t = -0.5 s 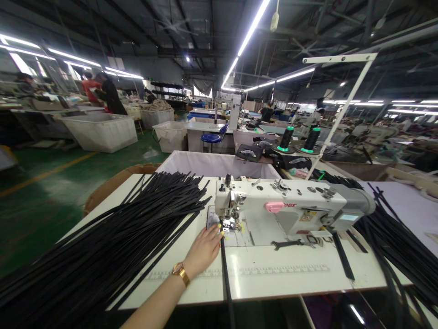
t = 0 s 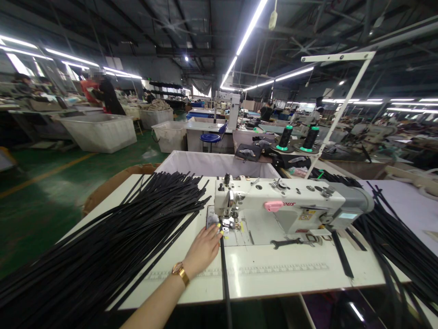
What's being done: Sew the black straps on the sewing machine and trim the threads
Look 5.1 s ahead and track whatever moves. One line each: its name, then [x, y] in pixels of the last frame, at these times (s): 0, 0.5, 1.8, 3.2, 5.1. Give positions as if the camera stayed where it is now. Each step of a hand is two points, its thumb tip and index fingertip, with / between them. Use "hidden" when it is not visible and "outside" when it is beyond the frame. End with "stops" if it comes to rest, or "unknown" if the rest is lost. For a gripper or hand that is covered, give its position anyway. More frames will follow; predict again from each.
black strap: [224, 270] [222, 266] [221, 225] [221, 225] hidden

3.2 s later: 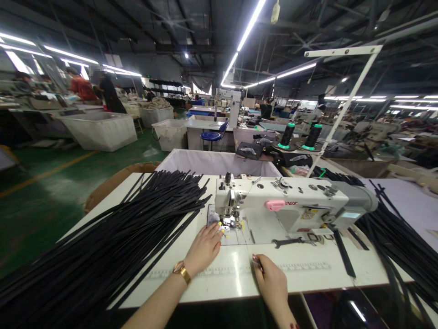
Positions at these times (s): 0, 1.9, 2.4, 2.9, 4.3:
black strap: hidden hidden outside [210, 270] [225, 258]
small thread snips: [257, 260] hidden hidden hidden [228, 233]
right hand: [257, 262]/[255, 262] outside outside [218, 294]/[205, 283] [222, 234]/[219, 235]

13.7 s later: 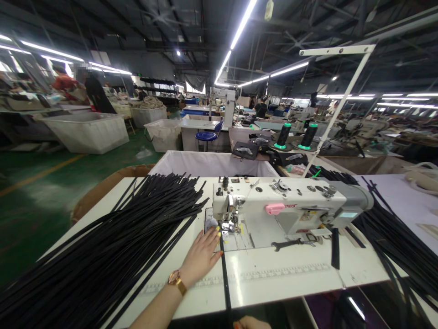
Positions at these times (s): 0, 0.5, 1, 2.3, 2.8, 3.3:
black strap: [225, 274] [225, 270] [222, 249] [215, 220] [216, 223] [217, 226]
left hand: [221, 251]/[223, 235] [221, 251]/[223, 234] [220, 251]/[222, 235] [212, 221]/[217, 220] unknown

